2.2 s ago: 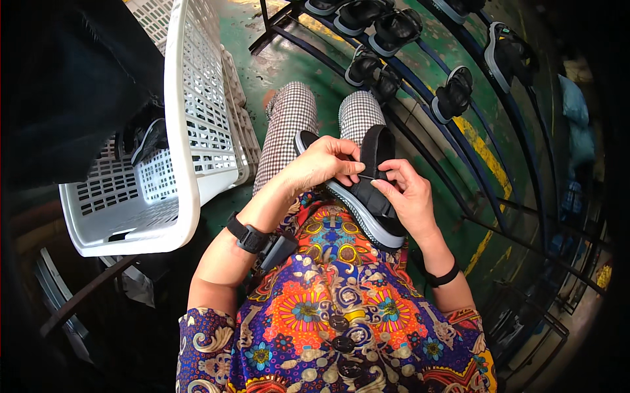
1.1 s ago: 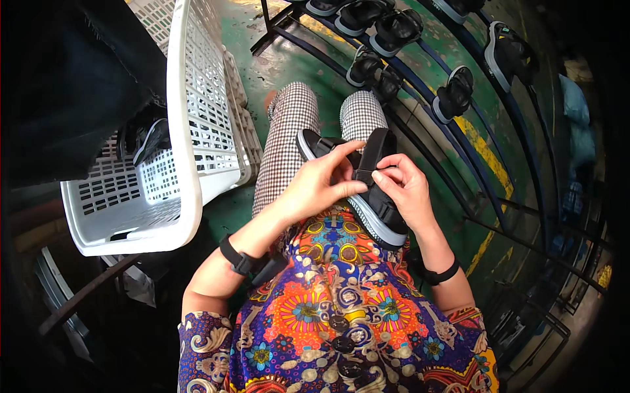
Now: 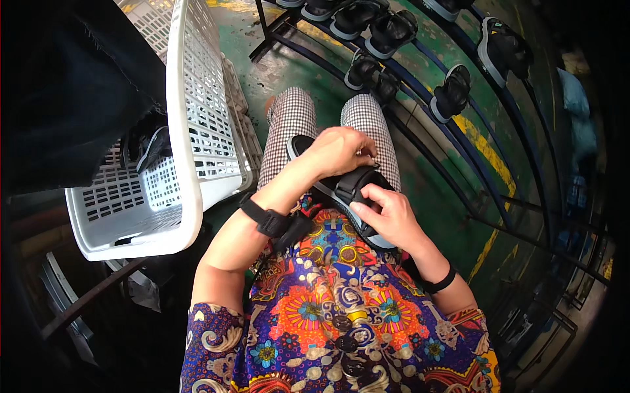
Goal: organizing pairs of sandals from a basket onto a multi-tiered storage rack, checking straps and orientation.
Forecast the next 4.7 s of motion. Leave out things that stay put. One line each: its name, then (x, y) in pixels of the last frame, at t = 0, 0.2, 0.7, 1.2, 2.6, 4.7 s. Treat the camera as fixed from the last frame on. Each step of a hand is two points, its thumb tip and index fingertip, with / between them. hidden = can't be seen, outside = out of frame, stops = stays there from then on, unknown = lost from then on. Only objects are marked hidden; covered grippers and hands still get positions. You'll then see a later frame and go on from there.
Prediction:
black sandal with grey sole: (349, 190) (364, 188) (390, 124) (453, 109) hidden hidden
left hand: (369, 161)/(373, 153) (341, 121)/(342, 116) (356, 178)/(358, 174) (352, 184)/(357, 169) (475, 198)/(481, 191) (128, 162)/(134, 168)
right hand: (354, 208)/(362, 202) (384, 179)/(376, 176) (430, 142)/(413, 124) (499, 162)/(482, 139) unknown

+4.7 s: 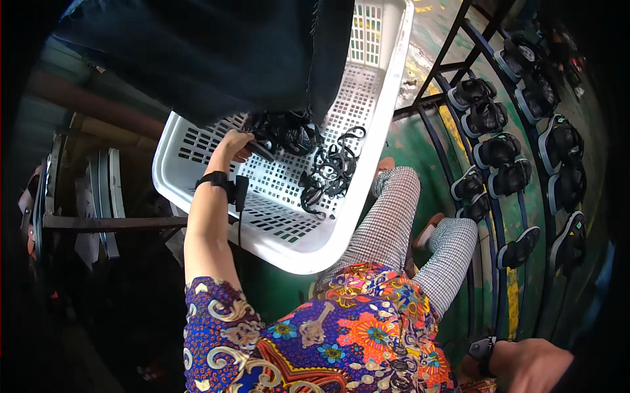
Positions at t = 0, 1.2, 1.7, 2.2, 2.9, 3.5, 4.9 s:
black sandal with green tag: (276, 133) (245, 257) (253, 222) (272, 262) (408, 282) (432, 303) (433, 275)
black sandal with grey sole: hidden (339, 198) (339, 164) hidden hidden hidden (310, 196)
left hand: (260, 131)/(259, 139) (177, 264)/(189, 247) (162, 205)/(172, 199) (152, 228)/(166, 227) (428, 236)/(430, 240) (440, 261)/(445, 255) (387, 160)/(393, 139)

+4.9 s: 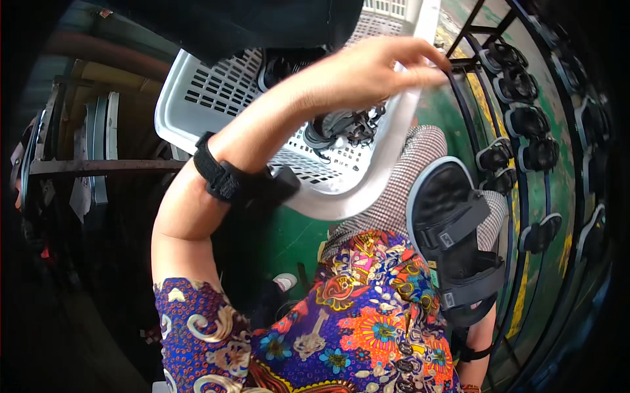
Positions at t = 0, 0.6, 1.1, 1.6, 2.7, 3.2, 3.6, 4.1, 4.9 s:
black sandal with green tag: (455, 241) (484, 246) (484, 248) (483, 245) (484, 237) (479, 244) (483, 246) (478, 224) (454, 250)
black sandal with grey sole: (337, 128) (338, 108) (328, 110) stops
small metal cutting pliers: hidden hidden hidden hidden hidden hidden hidden (298, 81) (450, 232)
left hand: (430, 87)/(431, 72) (348, 152)/(350, 139) (329, 151)/(333, 148) (336, 145)/(340, 142) (310, 148)/(305, 153) (268, 189)/(273, 188) (310, 156)/(304, 151) (288, 90)/(294, 94) (427, 237)/(440, 223)
right hand: (476, 271)/(475, 259) (489, 275)/(483, 270) (489, 276)/(484, 270) (489, 272)/(485, 267) (486, 269)/(485, 259) (485, 271)/(479, 264) (488, 279)/(480, 272) (483, 252)/(484, 247) (462, 284)/(473, 269)

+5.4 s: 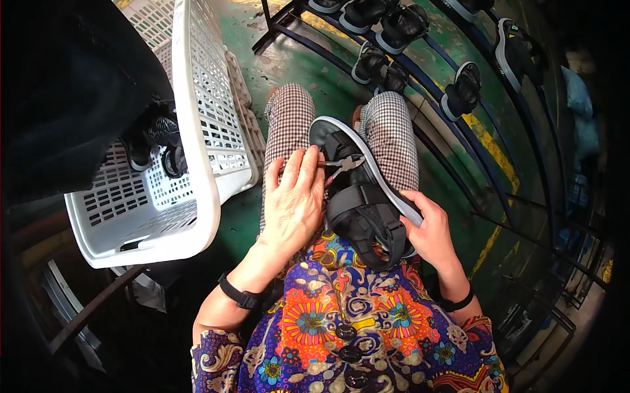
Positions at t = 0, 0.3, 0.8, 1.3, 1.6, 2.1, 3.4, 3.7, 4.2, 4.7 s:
small metal cutting pliers: (341, 165) (340, 167) (334, 169) (331, 171) (330, 177) (279, 127) (357, 164) (359, 164) (361, 167) (361, 173)
left hand: (316, 188)/(318, 160) (313, 189)/(317, 163) (314, 190)/(310, 166) (319, 184)/(311, 179) (327, 190)/(316, 181) (282, 148)/(297, 168) (336, 187)/(338, 164) (339, 187)/(342, 167) (341, 190)/(340, 178) (345, 191)/(332, 187)
right hand: (399, 219)/(402, 193) (399, 218)/(402, 194) (395, 220)/(399, 194) (394, 222)/(394, 196) (401, 223)/(393, 196) (398, 215)/(392, 202) (400, 221)/(406, 196) (400, 223)/(407, 196) (399, 227)/(403, 198) (402, 226)/(401, 202)

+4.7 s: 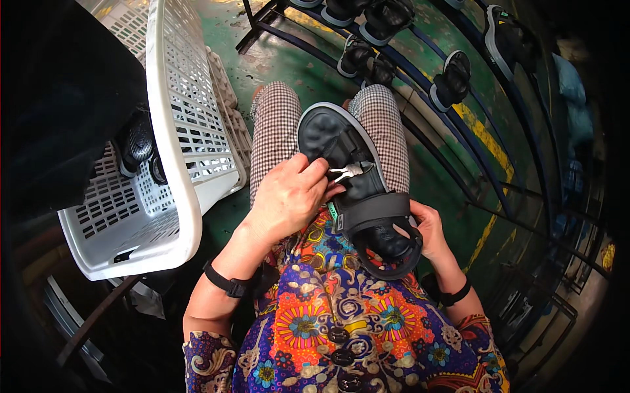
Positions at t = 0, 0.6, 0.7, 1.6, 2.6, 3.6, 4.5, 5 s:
black sandal with green tag: (358, 189) (362, 188) (360, 188) (365, 165) (362, 171) stops
small metal cutting pliers: (346, 172) (343, 175) (342, 178) (312, 153) (351, 157) stops
left hand: (331, 192)/(317, 189) (324, 193)/(309, 188) (324, 192)/(309, 188) (297, 177)/(300, 160) (333, 181)/(334, 161) (337, 179)/(330, 171) (332, 185)/(334, 168) (334, 184)/(331, 171)
right hand: (393, 223)/(390, 199) (392, 213)/(379, 206) (392, 211)/(378, 205) (391, 209)/(399, 181) (387, 213)/(399, 184) (389, 223)/(398, 196) (389, 219)/(400, 192) (386, 219)/(398, 192)

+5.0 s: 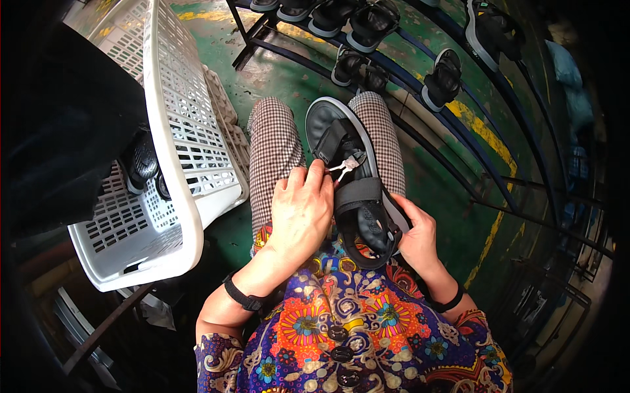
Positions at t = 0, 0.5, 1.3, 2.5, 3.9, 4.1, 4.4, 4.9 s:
black sandal with green tag: (354, 181) (355, 181) (356, 185) hidden (423, 69) (464, 64) (438, 68) (422, 58)
black sandal with grey sole: (162, 186) (162, 186) (162, 186) (162, 186) (162, 186) (162, 186) (162, 186) (145, 166)
small metal cutting pliers: (344, 166) (344, 166) (359, 186) (173, 230) (140, 199) (153, 190) (199, 204) hidden
left hand: (327, 191)/(323, 178) (329, 189)/(323, 180) (338, 202)/(325, 192) (187, 234)/(180, 227) (140, 212)/(134, 214) (157, 193)/(154, 199) (191, 210)/(187, 213) (165, 173)/(166, 171)
right hand: (382, 221)/(391, 194) (380, 223)/(393, 194) (385, 219)/(382, 211) unknown

